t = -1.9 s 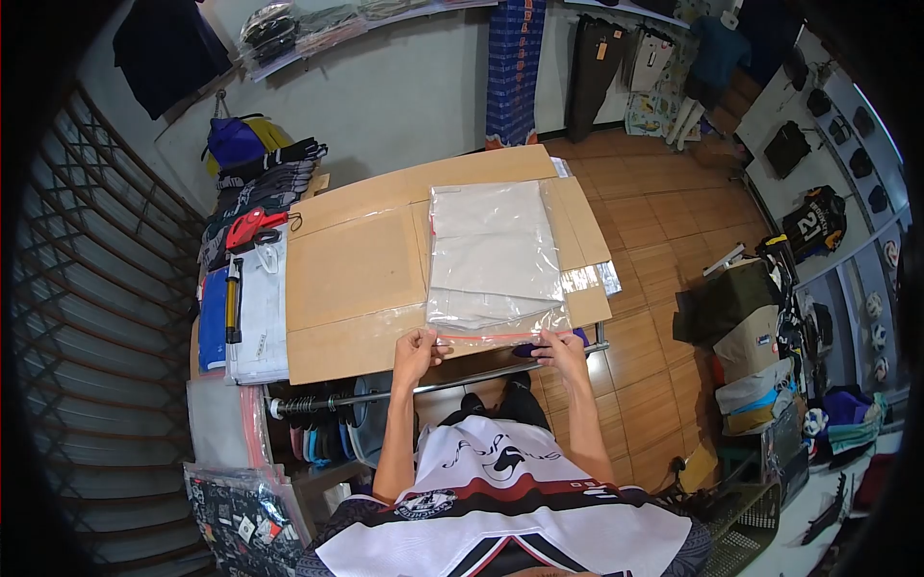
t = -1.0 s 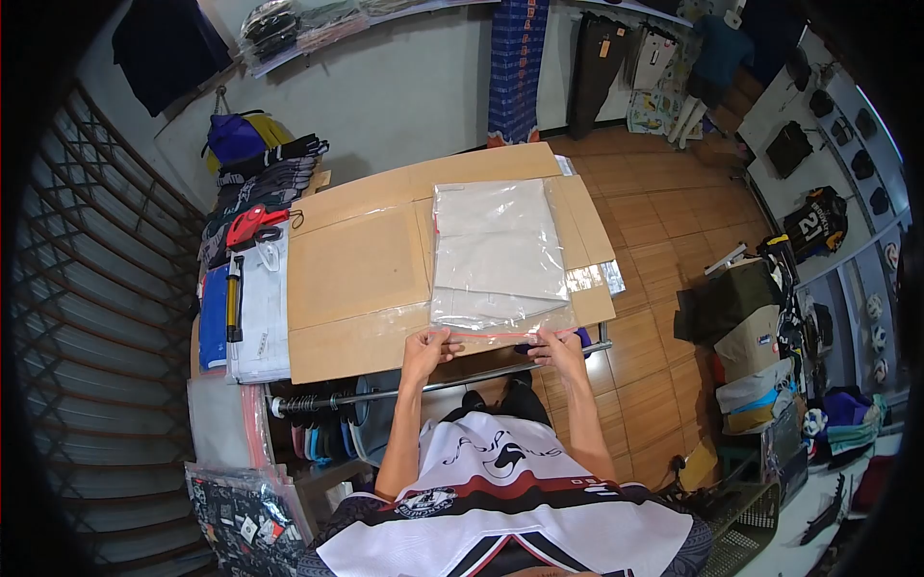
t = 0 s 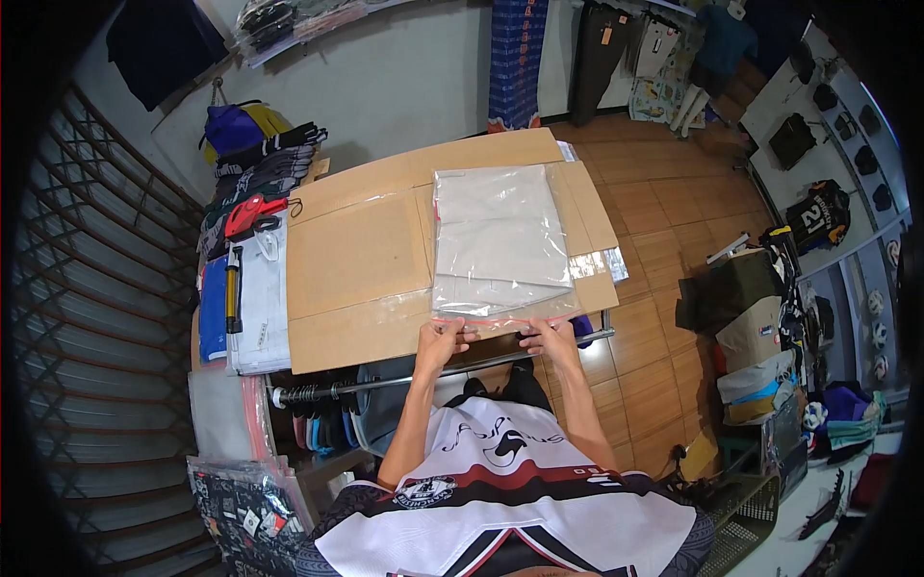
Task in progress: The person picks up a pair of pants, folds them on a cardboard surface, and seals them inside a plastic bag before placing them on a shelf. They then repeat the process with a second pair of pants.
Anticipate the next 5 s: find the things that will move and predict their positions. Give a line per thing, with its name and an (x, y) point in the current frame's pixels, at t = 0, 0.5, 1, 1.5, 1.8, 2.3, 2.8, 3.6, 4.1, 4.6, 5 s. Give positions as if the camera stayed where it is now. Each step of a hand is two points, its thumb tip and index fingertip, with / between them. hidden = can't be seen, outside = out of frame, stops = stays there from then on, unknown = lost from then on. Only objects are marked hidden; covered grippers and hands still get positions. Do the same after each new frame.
cream pants in clear zip bag: (500, 242) (499, 244) (501, 244) (500, 245) (501, 246) (500, 249) (506, 257) (701, 312) (721, 243) (662, 144) (608, 94)
left hand: (460, 317)/(465, 323) (468, 316)/(471, 320) (475, 318)/(478, 322) (477, 317)/(480, 321) (444, 320)/(447, 327) (423, 316)/(417, 311) (455, 271)/(434, 265) (705, 287)/(701, 279) (724, 211)/(722, 208) (659, 125)/(652, 127) (603, 76)/(599, 80)
right hand: (533, 318)/(528, 324) (525, 316)/(521, 322) (520, 317)/(513, 323) (518, 317)/(513, 322) (563, 315)/(560, 320) (579, 309)/(582, 319) (564, 280)/(568, 268) (743, 327)/(739, 323) (754, 258)/(749, 255) (695, 138)/(691, 135) (634, 78)/(628, 76)

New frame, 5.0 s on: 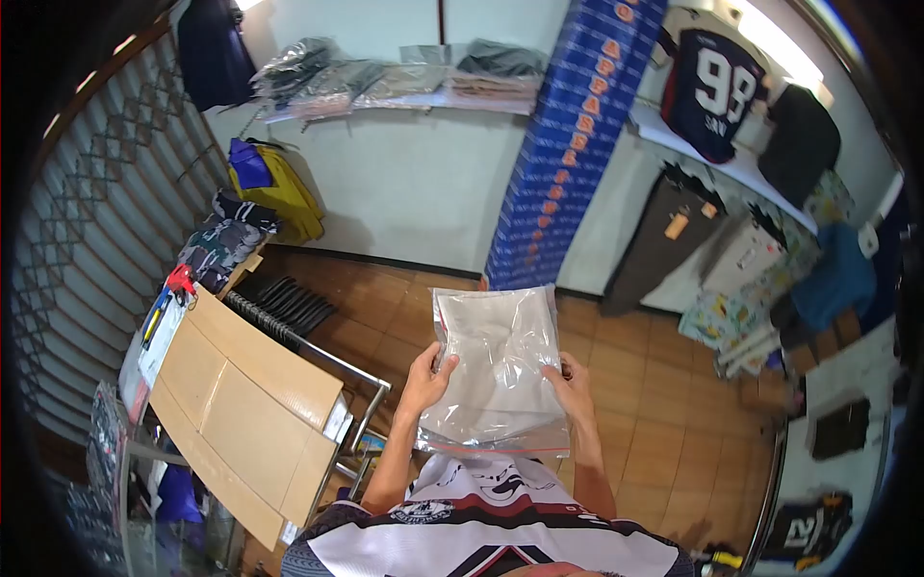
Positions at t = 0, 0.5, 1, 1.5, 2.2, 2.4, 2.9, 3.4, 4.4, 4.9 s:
cream pants in clear zip bag: (495, 369) (458, 270) (423, 166) (396, 110) (411, 87) (411, 85) (406, 86) (406, 86) hidden hidden
left hand: (454, 358)/(450, 359) (422, 256)/(419, 263) (388, 152)/(386, 158) (367, 91)/(365, 94) (384, 73)/(379, 75) (386, 73)/(376, 70) (388, 179)/(380, 176) (458, 221)/(460, 214) (653, 435)/(658, 436) (667, 546)/(668, 550)
right hand: (545, 369)/(547, 357) (500, 249)/(501, 242) (457, 146)/(458, 143) (424, 92)/(427, 88) (427, 77)/(435, 71) (424, 76)/(434, 70) (413, 165)/(417, 161) (505, 262)/(516, 259) (556, 502)/(553, 499) (541, 518)/(545, 515)

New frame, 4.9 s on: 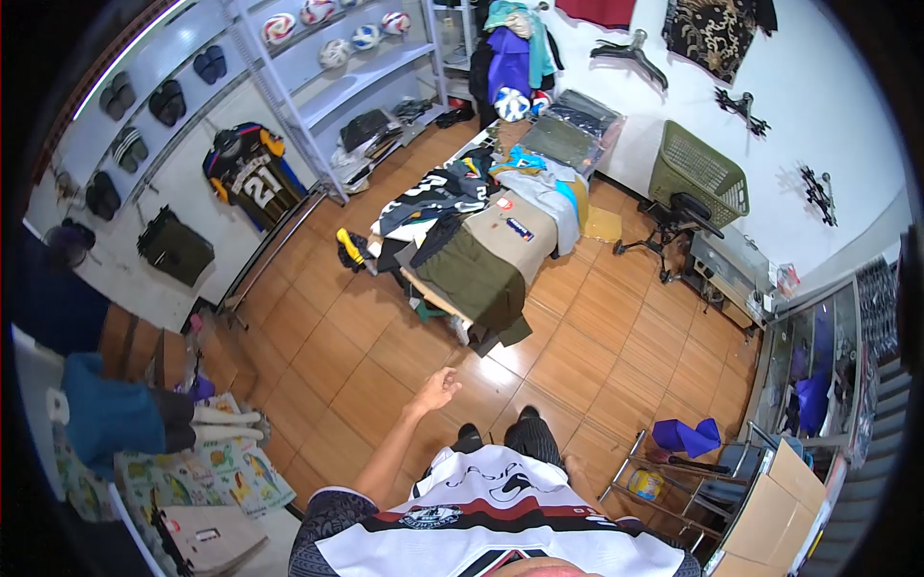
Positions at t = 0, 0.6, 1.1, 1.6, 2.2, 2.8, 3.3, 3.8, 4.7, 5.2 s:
khaki pants with tags: (513, 234) (513, 234) (513, 234) (513, 234) (508, 214) (547, 190) (623, 188) (697, 316) (813, 463) (777, 499)
left hand: (460, 385)/(454, 371) (506, 372)/(507, 380) (508, 262)/(505, 268) (486, 226)/(473, 231) (489, 211)/(486, 212) (550, 198)/(545, 200) (640, 191)/(635, 186) (763, 327)/(761, 328) (836, 432)/(839, 435) (811, 468)/(807, 477)
right hand: (565, 458)/(561, 460) (640, 375)/(639, 377) (632, 277)/(630, 281) (625, 221)/(625, 227) (602, 199)/(604, 204) (622, 221)/(619, 224) (617, 202)/(606, 201) (660, 294)/(650, 298) (799, 527)/(795, 535) (776, 537)/(770, 547)

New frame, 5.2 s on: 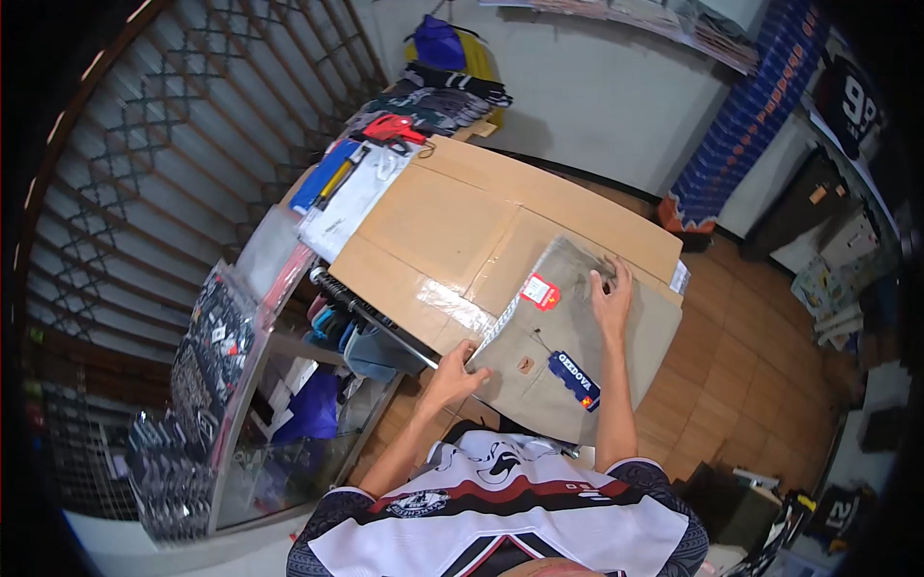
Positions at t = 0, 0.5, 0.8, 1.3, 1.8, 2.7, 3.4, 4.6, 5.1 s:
khaki pants with tags: (577, 339) (576, 332) (549, 312) (480, 277) (474, 273) (474, 270) (467, 261) (415, 241) (415, 241)
cardboard folding board: (491, 252) (491, 252) (491, 252) (491, 252) (491, 252) (523, 278) (535, 267) (540, 276) (528, 277)
left hand: (489, 370)/(480, 349) (528, 288)/(526, 289) (471, 244)/(471, 246) (393, 219)/(393, 217) (397, 221)/(396, 216) (400, 220)/(397, 214) (374, 224)/(373, 215) (370, 235)/(369, 230) (369, 241)/(364, 227)
right hand: (596, 272)/(609, 258) (652, 342)/(671, 334) (616, 352)/(642, 346) unknown

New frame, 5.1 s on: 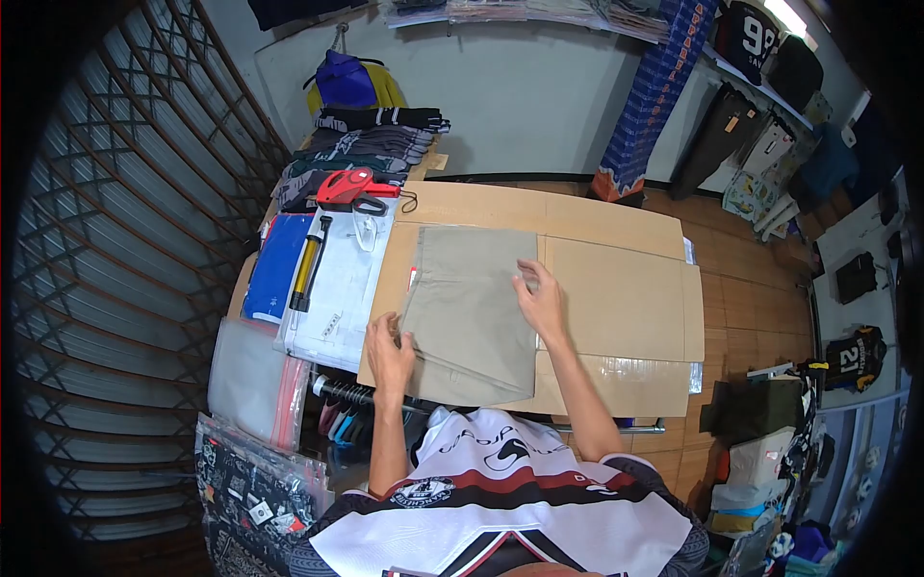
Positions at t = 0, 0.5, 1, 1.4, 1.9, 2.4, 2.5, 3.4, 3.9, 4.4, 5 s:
khaki pants with tags: (469, 312) (464, 308) (471, 287) (474, 280) stops
clear plastic zip bag: hidden hidden hidden hidden hidden (244, 384) (245, 384) (262, 366) (472, 302) (622, 309) (711, 298)
left hand: (408, 331)/(394, 316) (470, 315)/(433, 287) (507, 284)/(472, 245) (511, 280)/(483, 239) (396, 326)/(382, 311) (288, 389)/(273, 386) (284, 390)/(268, 388) (288, 352)/(278, 350) (536, 311)/(526, 308) (650, 347)/(644, 344) (692, 341)/(693, 333)
right hand: (517, 278)/(521, 262) (505, 280)/(518, 257) (545, 329)/(564, 312) (612, 335)/(628, 328) (580, 295)/(603, 277) (573, 285)/(597, 267) (573, 285)/(597, 267) (574, 287)/(596, 268) (601, 297)/(615, 273) (666, 307)/(669, 284) (731, 330)/(732, 329)

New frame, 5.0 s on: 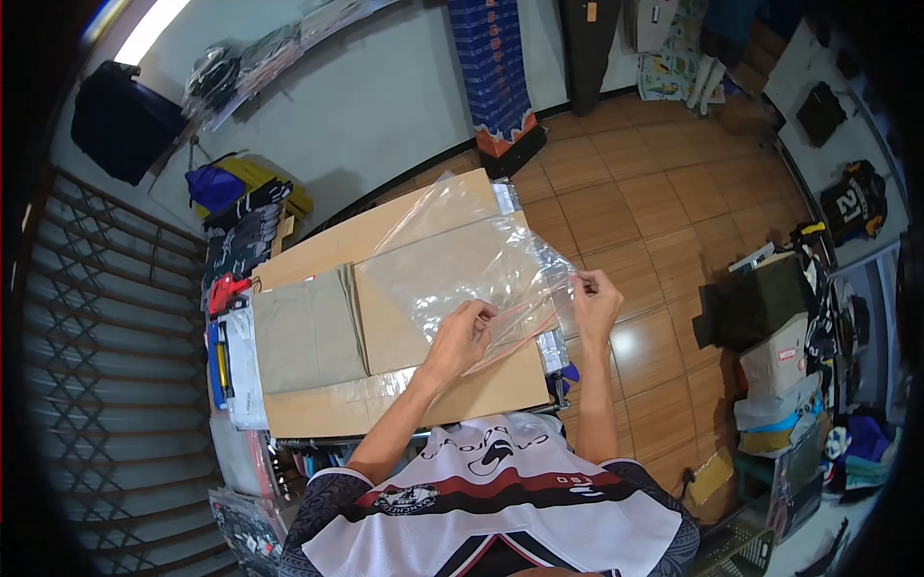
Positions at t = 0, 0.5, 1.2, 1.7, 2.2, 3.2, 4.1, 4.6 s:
khaki pants with tags: (309, 330) (309, 330) (309, 330) (309, 330) (309, 330) (311, 332) (344, 316) (341, 318)
clear plastic zip bag: (469, 274) (587, 232) (568, 262) (535, 275) (478, 293) (418, 313) (396, 318) (409, 317)
left hand: (488, 326)/(489, 315) (509, 239)/(512, 229) (526, 200)/(521, 195) (493, 211)/(492, 206) (417, 243)/(418, 237) (331, 313)/(321, 284) (379, 294)/(368, 267) (365, 385)/(361, 348)
right hand: (577, 277)/(581, 274) (631, 298)/(632, 306) (574, 313)/(587, 312) (538, 339)/(548, 342) (450, 364)/(460, 366) (391, 321)/(397, 312) (393, 338)/(391, 321) (406, 372)/(408, 353)

